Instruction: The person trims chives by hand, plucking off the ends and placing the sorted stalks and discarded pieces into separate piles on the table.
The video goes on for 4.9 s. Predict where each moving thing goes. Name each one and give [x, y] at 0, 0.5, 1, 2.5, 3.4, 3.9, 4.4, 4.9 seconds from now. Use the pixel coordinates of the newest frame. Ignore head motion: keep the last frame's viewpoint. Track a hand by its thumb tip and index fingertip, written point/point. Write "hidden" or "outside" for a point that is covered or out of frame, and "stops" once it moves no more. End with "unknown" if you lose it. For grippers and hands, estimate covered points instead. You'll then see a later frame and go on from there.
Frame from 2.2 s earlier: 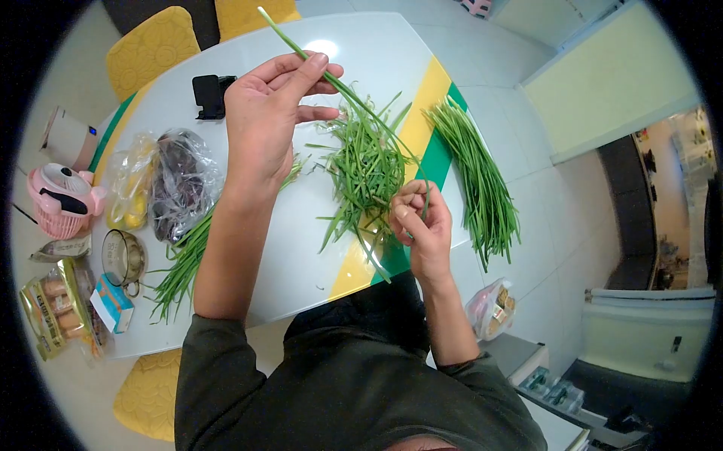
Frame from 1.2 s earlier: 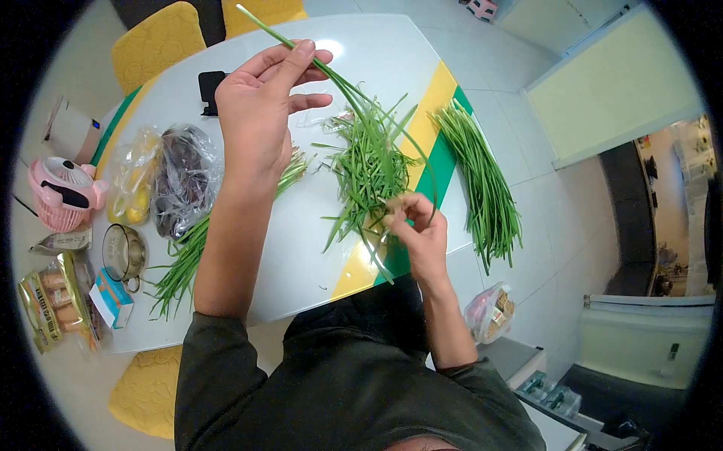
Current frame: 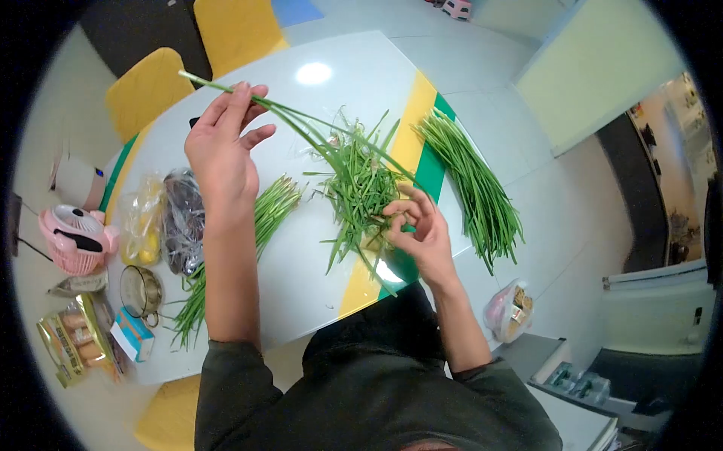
green chive stalk: [299, 123] [310, 128] [296, 128] [486, 175] hidden hidden hidden hidden
left hand: [242, 87]/[250, 88] [249, 88]/[252, 91] [245, 88]/[247, 92] [474, 138]/[468, 127] [466, 143]/[479, 115] [262, 186]/[259, 176] [284, 216]/[280, 210] [351, 208]/[351, 198]
right hand: [390, 231]/[398, 189] [429, 205]/[422, 197] [423, 219]/[421, 217] [424, 231]/[427, 212] [419, 228]/[423, 211] [412, 226]/[412, 209] [408, 224]/[408, 209] [422, 213]/[419, 198]

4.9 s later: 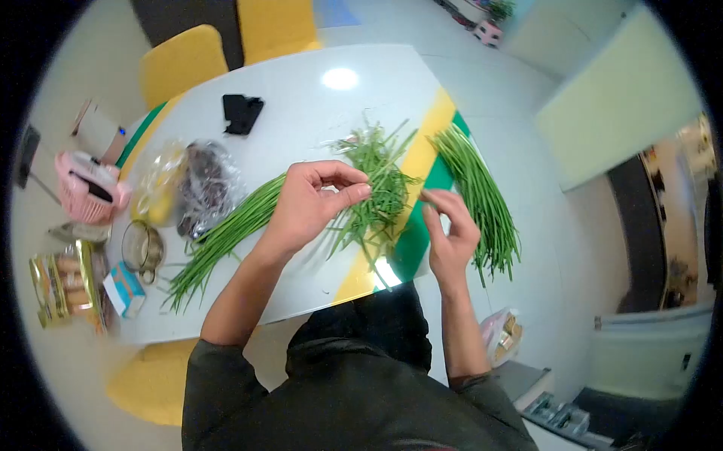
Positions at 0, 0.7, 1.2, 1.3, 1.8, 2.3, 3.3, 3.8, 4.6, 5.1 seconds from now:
green chive stalk: [328, 192] [394, 203] [395, 210] [397, 211] [391, 217] [387, 212] [378, 163] [343, 138] [345, 118] [339, 140]
left hand: [364, 191]/[365, 184] [420, 180]/[419, 177] [411, 179]/[411, 175] [413, 181]/[411, 178] [423, 189]/[422, 191] [418, 173]/[420, 180] [359, 102]/[367, 109] [295, 73]/[304, 76] [285, 72]/[294, 73] [298, 77]/[304, 78]
right hand: [427, 209]/[426, 195] [453, 167]/[440, 159] [446, 171]/[437, 170] [447, 173]/[438, 172] [454, 177]/[447, 176] [428, 193]/[426, 175] [396, 215]/[382, 212] [407, 231]/[401, 231] [365, 208]/[373, 172] [375, 210]/[373, 213]

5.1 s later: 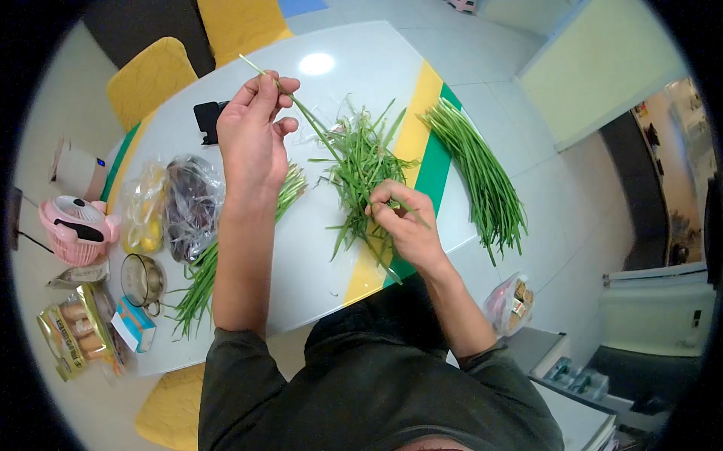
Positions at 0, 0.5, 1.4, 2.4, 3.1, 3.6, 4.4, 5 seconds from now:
green chive stalk: [324, 139] [325, 125] [478, 159] hidden hidden hidden hidden hidden
green chive stalk: hidden hidden hidden hidden hidden [246, 234] [300, 230] [349, 250]
green chive stalk: hidden hidden hidden hidden hidden hidden [287, 225] [330, 271]
left hand: [266, 76]/[274, 75] [229, 73]/[238, 68] [466, 127]/[466, 132] [287, 182]/[282, 178] [262, 207]/[259, 202] [250, 192]/[249, 174] [280, 194]/[271, 177] [360, 223]/[345, 204]
right hand: [374, 208]/[372, 210] [396, 211]/[399, 177] [426, 205]/[426, 195] [423, 202]/[421, 189] [415, 202]/[412, 190] [415, 202]/[411, 192] [396, 209]/[392, 181] [358, 199]/[357, 190]

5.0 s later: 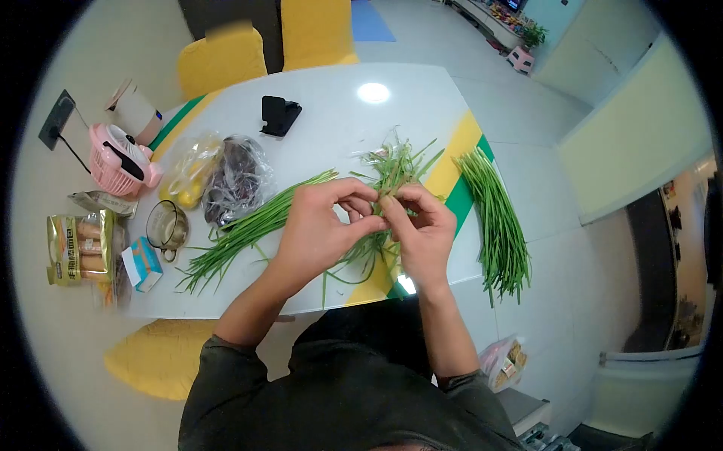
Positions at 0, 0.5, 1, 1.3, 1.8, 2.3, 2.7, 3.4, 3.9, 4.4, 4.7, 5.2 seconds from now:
green chive stalk: [368, 240] [366, 238] [379, 243] [407, 256] [410, 258] [392, 240] [394, 233] [375, 244] [388, 243] [383, 243] [380, 251] [388, 238]
green chive stalk: [348, 254] [344, 255] [321, 230] [190, 177] [258, 227] hidden hidden hidden hidden hidden hidden hidden
left hand: [383, 220]/[376, 203] [379, 203]/[376, 201] [325, 173]/[320, 166] [144, 111]/[135, 104] [322, 203]/[320, 195] [407, 208]/[410, 212] [418, 205]/[420, 201] [407, 211]/[407, 206] [414, 216]/[413, 221] [412, 210]/[406, 215] [413, 213]/[410, 221] [418, 212]/[420, 223]
right hand: [386, 202]/[387, 195] [389, 204]/[385, 200] [413, 196]/[405, 187] [449, 207]/[438, 202] [438, 224]/[431, 222] [421, 206]/[416, 198] [433, 198]/[428, 192] [429, 195]/[422, 196] [433, 200]/[427, 200] [428, 200]/[422, 201] [429, 202]/[427, 205] [434, 200]/[431, 203]

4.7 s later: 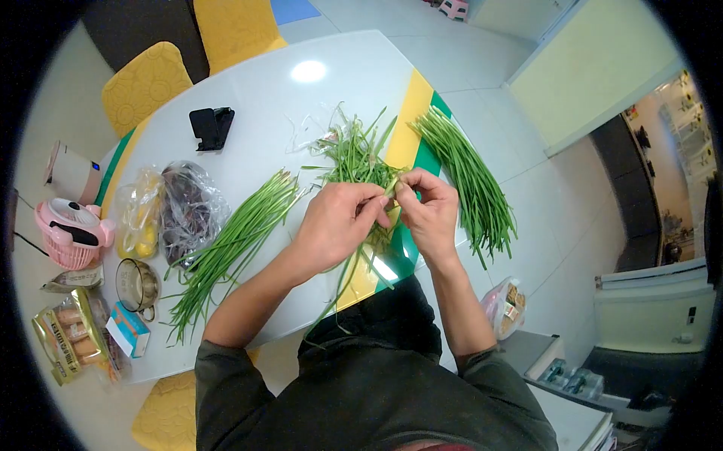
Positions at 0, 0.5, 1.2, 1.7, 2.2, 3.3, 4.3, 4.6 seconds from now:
green chive stalk: [357, 253] [362, 238] [357, 241] [341, 204] [350, 199] [356, 212] [347, 191] [339, 186]
left hand: [382, 203]/[381, 211] [388, 201]/[392, 212] [381, 190]/[380, 201] [330, 139]/[342, 148] [335, 140]/[350, 146] [342, 144]/[345, 150] [330, 136]/[340, 138] [315, 130]/[322, 130]
right hand: [398, 184]/[395, 188] [403, 182]/[399, 187] [394, 188]/[391, 189] [448, 188]/[444, 189] [392, 181]/[385, 168] [393, 186]/[390, 193] [358, 189]/[356, 186] [365, 195]/[364, 194]

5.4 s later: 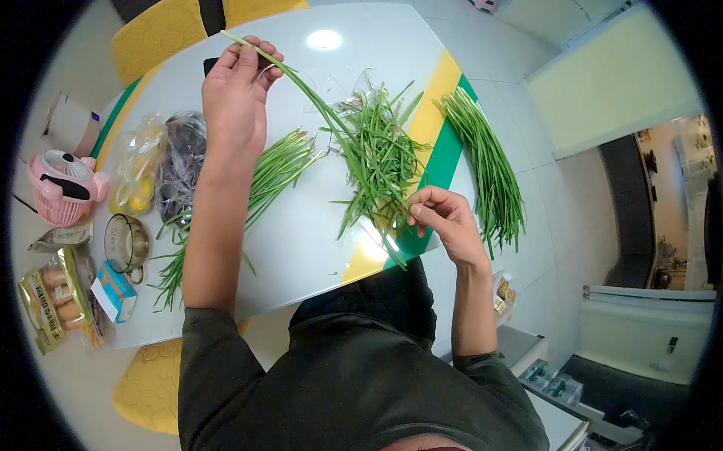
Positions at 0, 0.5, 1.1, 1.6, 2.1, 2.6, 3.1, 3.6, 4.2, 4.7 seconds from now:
green chive stalk: [329, 114] [324, 89] [366, 120] [345, 99] [307, 80] [279, 66] [305, 84] [319, 97] [286, 90] [399, 119]
left hand: [249, 45]/[260, 42] [236, 40]/[248, 39] [290, 54]/[301, 52] [256, 45]/[265, 43] [188, 49]/[201, 43] [167, 50]/[180, 43] [197, 42]/[213, 36] [210, 41]/[223, 36] [173, 46]/[185, 37] outside
right hand: [414, 207]/[409, 206] [416, 210]/[411, 200] [384, 161]/[367, 154] [397, 178]/[382, 173] [436, 199]/[423, 203] [421, 190]/[405, 167] [444, 137]/[395, 132] [409, 154]/[398, 157] [429, 177]/[429, 153] [440, 187]/[435, 171]

